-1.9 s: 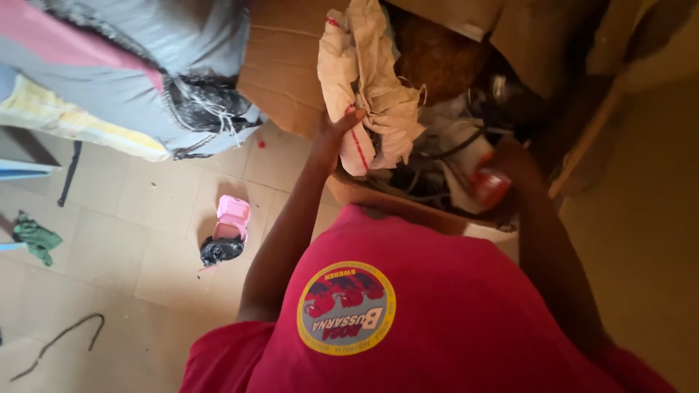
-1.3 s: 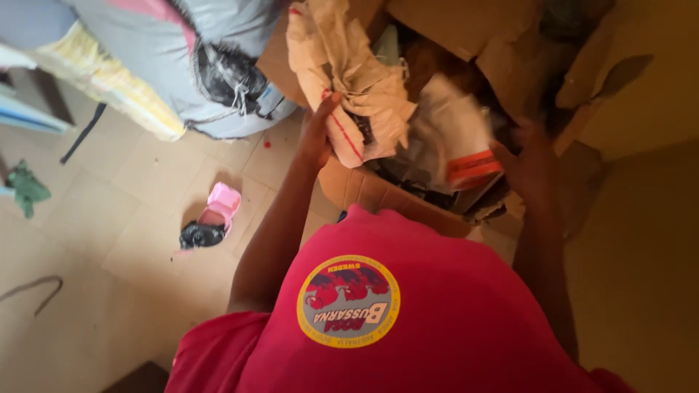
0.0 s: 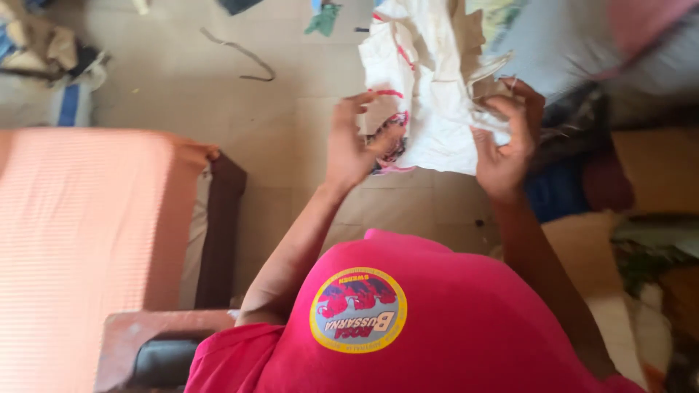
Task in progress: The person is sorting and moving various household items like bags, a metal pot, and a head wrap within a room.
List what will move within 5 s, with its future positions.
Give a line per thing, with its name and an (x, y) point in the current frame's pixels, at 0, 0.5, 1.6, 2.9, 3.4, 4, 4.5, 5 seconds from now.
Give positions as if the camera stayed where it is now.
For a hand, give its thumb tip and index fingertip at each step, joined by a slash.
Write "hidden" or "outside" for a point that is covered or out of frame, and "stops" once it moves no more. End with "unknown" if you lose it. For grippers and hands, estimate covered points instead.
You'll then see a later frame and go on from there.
white woven sack with red and black print: (431, 93) (328, 62) outside outside outside outside outside outside
left hand: (391, 128)/(367, 94) (258, 117)/(255, 119) outside outside outside outside outside outside
right hand: (476, 117)/(492, 101) (394, 56)/(408, 26) outside outside outside outside outside outside

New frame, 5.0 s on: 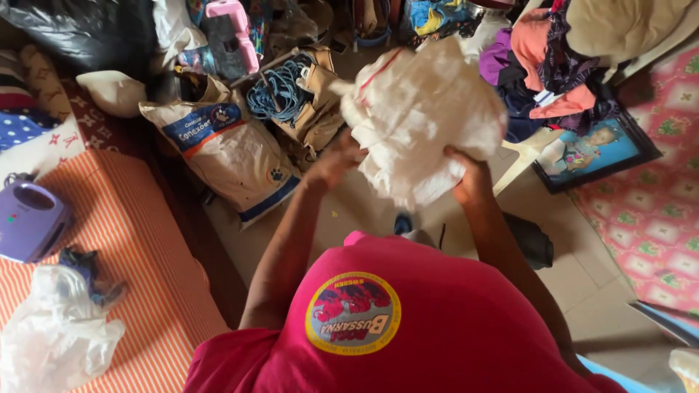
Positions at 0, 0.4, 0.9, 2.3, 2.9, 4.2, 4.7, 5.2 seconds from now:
white woven sack with red and black print: (421, 120) (442, 31) outside outside outside outside stops
left hand: (360, 145)/(364, 132) (399, 57)/(377, 24) (455, 1)/outside outside outside outside outside (605, 102)/(580, 157)
right hand: (451, 153)/(452, 138) (470, 73)/(472, 63) (539, 1)/outside outside outside outside (590, 22)/(610, 39) (509, 184)/(533, 220)

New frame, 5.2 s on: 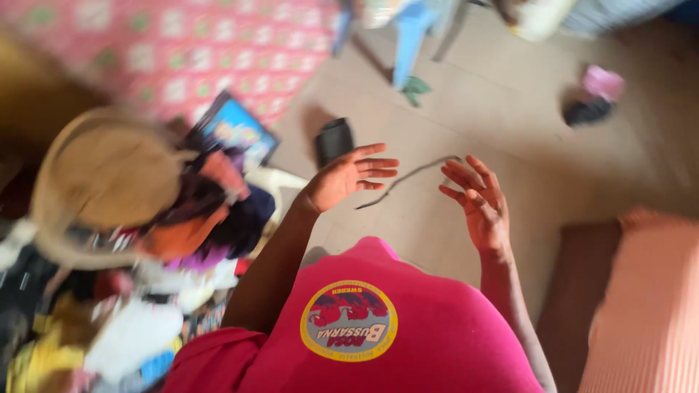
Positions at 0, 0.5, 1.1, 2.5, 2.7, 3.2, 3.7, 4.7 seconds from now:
left hand: (351, 156)/(386, 149) (499, 91)/(528, 108) outside/(644, 18) outside outside outside outside outside
right hand: (471, 194)/(470, 159) (591, 190)/(598, 168) (696, 68)/outside outside outside outside outside outside

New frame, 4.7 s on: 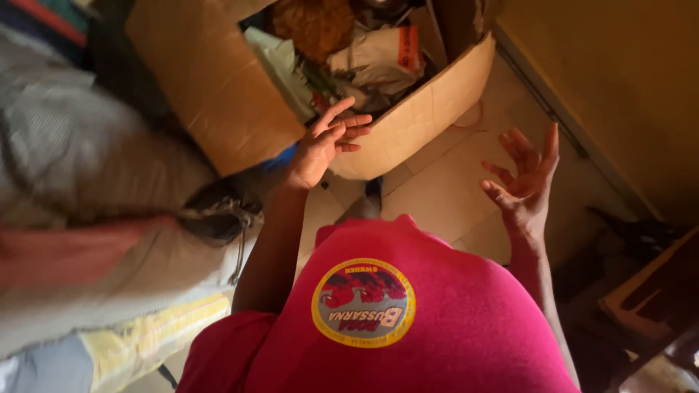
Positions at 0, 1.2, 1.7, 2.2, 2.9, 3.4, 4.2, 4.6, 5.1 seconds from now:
stainless steel pot with handles: (382, 9) (383, 2) outside outside (326, 17) (359, 20) (331, 83) (342, 85) (304, 64)
left hand: (340, 128)/(352, 100) outside/(361, 9) outside outside/(353, 4) (300, 7)/(291, 13) outside (358, 143)/(357, 120) (351, 184)/(357, 173) (332, 205)/(246, 206)
right hand: (481, 185)/(555, 132) outside outside outside (350, 46)/(364, 7) (392, 67)/(382, 53) outside/(384, 17) (399, 84)/(389, 75) (379, 79)/(365, 48)

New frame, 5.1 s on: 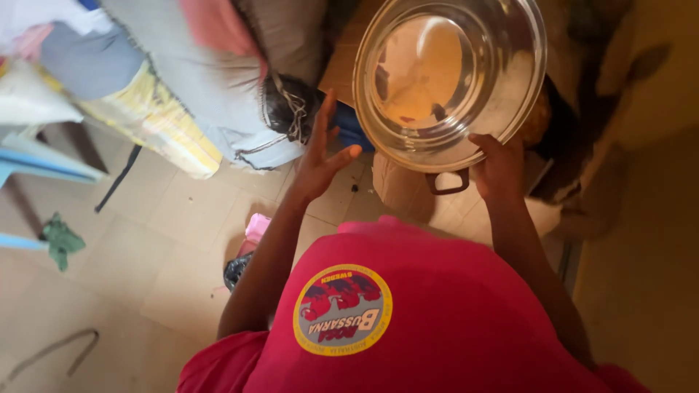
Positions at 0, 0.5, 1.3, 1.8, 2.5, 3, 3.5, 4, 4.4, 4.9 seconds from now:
stainless steel pot with handles: (448, 79) (390, 136) (134, 313) outside outside outside outside outside outside outside
left hand: (362, 154)/(326, 93) (351, 216)/(305, 162) (173, 380)/(115, 364) outside outside outside outside outside outside outside
right hand: (475, 140)/(490, 115) (454, 166)/(448, 136) (244, 294)/(208, 232) outside outside outside outside outside outside outside

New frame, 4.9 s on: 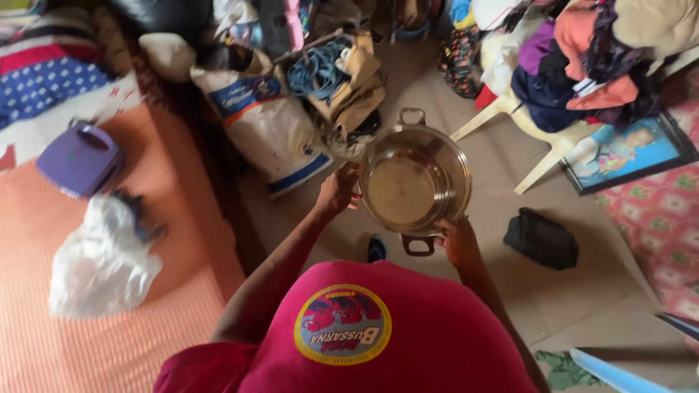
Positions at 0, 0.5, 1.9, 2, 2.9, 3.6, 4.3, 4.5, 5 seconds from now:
stainless steel pot with handles: (415, 182) (506, 139) outside outside outside outside outside outside hidden
left hand: (356, 169)/(357, 163) (409, 51)/(448, 72) outside outside outside outside outside outside/(679, 74) outside/(637, 183)
right hand: (440, 217)/(440, 207) (509, 181)/(504, 179) outside outside outside outside (646, 35)/(673, 86) (612, 57)/(639, 125) (510, 139)/(511, 203)

